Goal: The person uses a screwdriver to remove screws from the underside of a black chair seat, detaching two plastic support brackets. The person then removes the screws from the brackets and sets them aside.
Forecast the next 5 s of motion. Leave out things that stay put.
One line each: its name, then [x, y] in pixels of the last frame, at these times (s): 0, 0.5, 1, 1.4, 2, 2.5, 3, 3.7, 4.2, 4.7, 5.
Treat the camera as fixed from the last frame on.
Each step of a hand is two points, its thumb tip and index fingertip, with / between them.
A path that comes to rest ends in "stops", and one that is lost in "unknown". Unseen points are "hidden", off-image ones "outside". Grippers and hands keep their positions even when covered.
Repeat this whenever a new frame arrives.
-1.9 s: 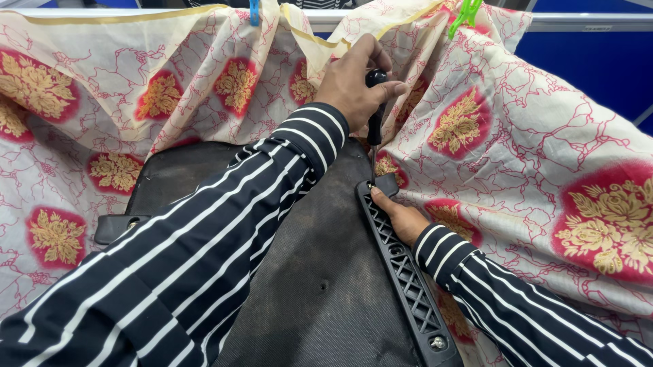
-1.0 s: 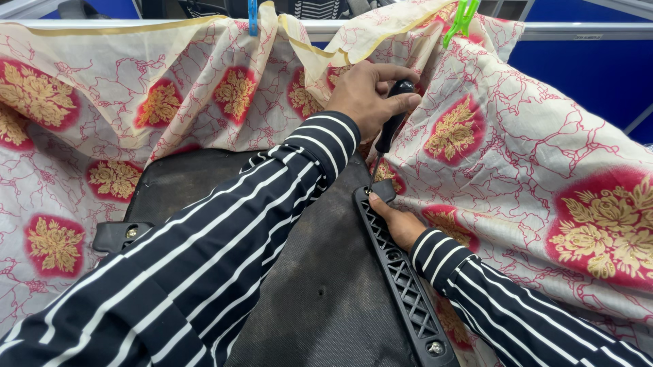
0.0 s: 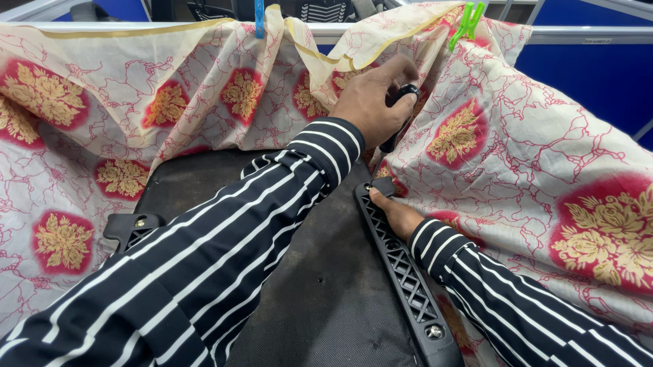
black-handled screwdriver: [391, 137] [396, 128] [388, 126] [388, 104] [387, 119] [386, 124] [393, 122] [389, 122] [387, 124] [384, 125] [374, 124]
left hand: [413, 97]/[411, 77] [419, 94]/[418, 72] [415, 97]/[410, 75] [418, 95]/[396, 76] [413, 94]/[398, 67] [420, 89]/[409, 71] [419, 83]/[421, 71] [407, 86]/[414, 71] [417, 88]/[404, 68] [404, 90]/[396, 77] [395, 84]/[393, 67]

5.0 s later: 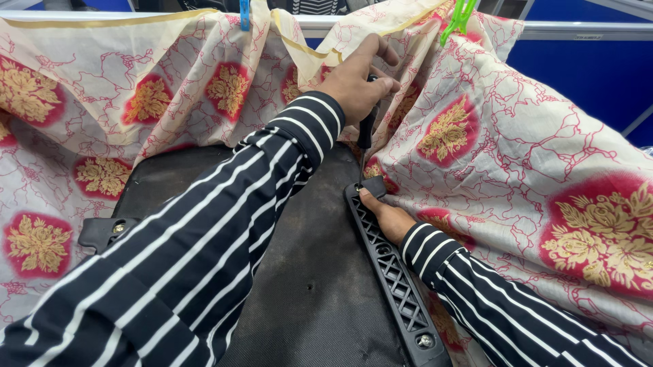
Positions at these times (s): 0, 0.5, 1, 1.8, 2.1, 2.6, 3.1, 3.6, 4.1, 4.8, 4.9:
black-handled screwdriver: [367, 123] [373, 125] [380, 120] [382, 124] [379, 110] [381, 108] [393, 127] [366, 122] [354, 99] [365, 126] [361, 123]
left hand: [390, 83]/[388, 65] [406, 91]/[394, 67] [399, 89]/[387, 73] [404, 88]/[389, 70] [406, 96]/[370, 70] [410, 98]/[379, 76] [415, 108]/[416, 86] [385, 79]/[380, 77] [369, 63]/[355, 70] [386, 70]/[377, 82] [380, 66]/[373, 79]

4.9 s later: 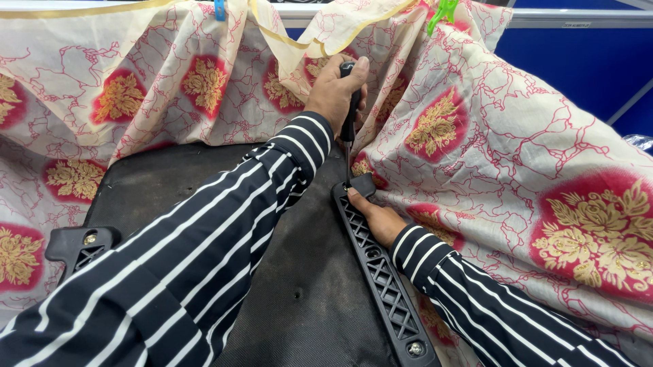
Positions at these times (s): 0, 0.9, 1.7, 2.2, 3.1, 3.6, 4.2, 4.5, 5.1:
black-handled screwdriver: [349, 118] [362, 119] [387, 159] [392, 226] [382, 224] [386, 220] [449, 287] [439, 294] [523, 318]
black chair seat with plastic brackets: [255, 277] [257, 274] [236, 272] [231, 275] [225, 282] [226, 288] [224, 305] [215, 314] [212, 316]
left hand: [368, 58]/[361, 72] [396, 90]/[384, 94] [421, 137]/[396, 114] [324, 271]/[318, 248] outside outside/[344, 364] outside [368, 366]/[372, 355] outside/[379, 350]
right hand: [353, 191]/[360, 212] [356, 188]/[346, 206] [358, 174]/[357, 171] [386, 229]/[394, 253] [362, 218]/[353, 234] [366, 222]/[357, 237] [421, 296]/[413, 312] [420, 305]/[410, 315] [481, 337]/[527, 288]

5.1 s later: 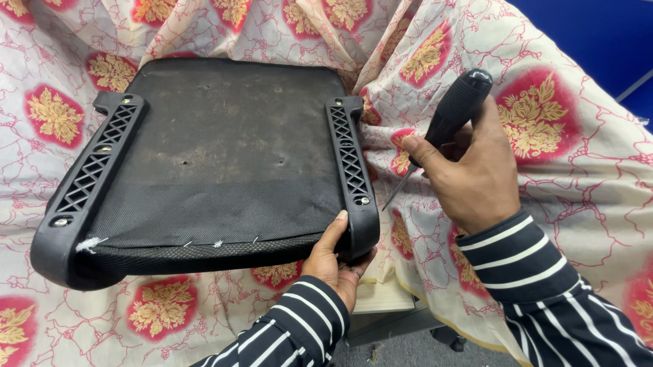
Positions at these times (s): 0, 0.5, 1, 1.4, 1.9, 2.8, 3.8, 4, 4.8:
black-handled screwdriver: [441, 131] [435, 109] [428, 115] [424, 123] [430, 128] [423, 135] [417, 134] [415, 135] [407, 136]
left hand: [343, 215]/[352, 219] [343, 214]/[350, 219] [340, 212]/[345, 221] [340, 212]/[348, 219] [338, 217]/[346, 228] [340, 222]/[344, 233] stops
right hand: [410, 141]/[448, 113] [412, 119]/[454, 44] [420, 127]/[444, 65] [421, 131]/[440, 71] [420, 137]/[442, 77] [418, 124]/[421, 72] [407, 90]/[412, 88] [416, 109]/[411, 86] [401, 99]/[408, 85]

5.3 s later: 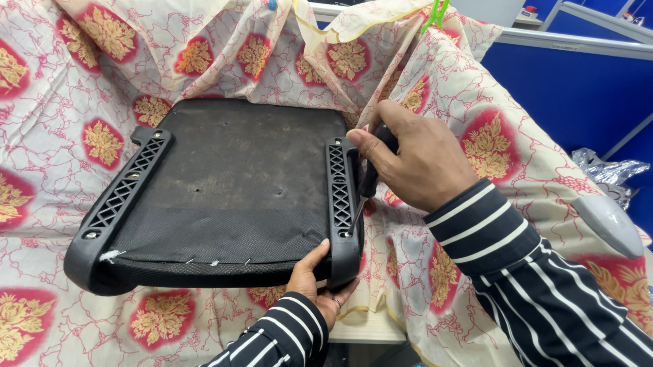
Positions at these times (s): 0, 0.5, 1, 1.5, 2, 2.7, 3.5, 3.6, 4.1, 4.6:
right hand: [356, 135]/[375, 134] [375, 156]/[392, 143] [369, 153]/[372, 128] [365, 163]/[366, 139] [366, 149]/[376, 140] [354, 143]/[382, 143] [364, 144]/[384, 135] [356, 157]/[362, 135] [352, 149]/[357, 130] [355, 154]/[388, 137]

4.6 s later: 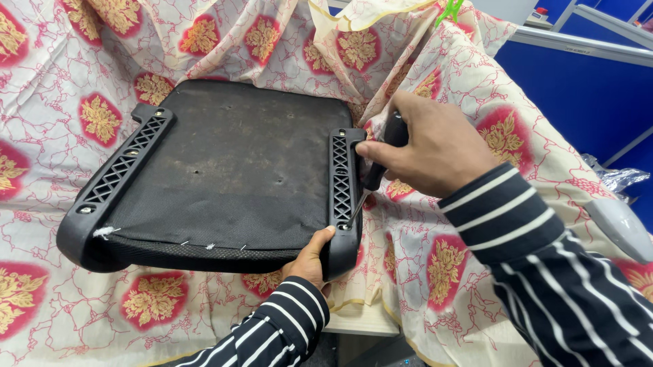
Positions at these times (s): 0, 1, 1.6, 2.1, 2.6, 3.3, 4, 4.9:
black-handled screwdriver: [380, 165] [382, 170] [381, 169] [371, 171] [363, 171] [360, 163] [372, 167] [436, 148]
left hand: [331, 228]/[334, 246] [330, 229]/[336, 246] [334, 232]/[336, 248] [334, 234]/[334, 254] [332, 234]/[336, 250] [332, 234]/[336, 254] [327, 239]/[328, 258] [325, 233]/[329, 250]
right hand: [361, 149]/[396, 133] [375, 132]/[386, 139] [380, 163]/[381, 129] [354, 156]/[389, 140] [354, 161]/[369, 128] [341, 158]/[373, 144] [368, 163]/[357, 132] [445, 121]/[456, 112]

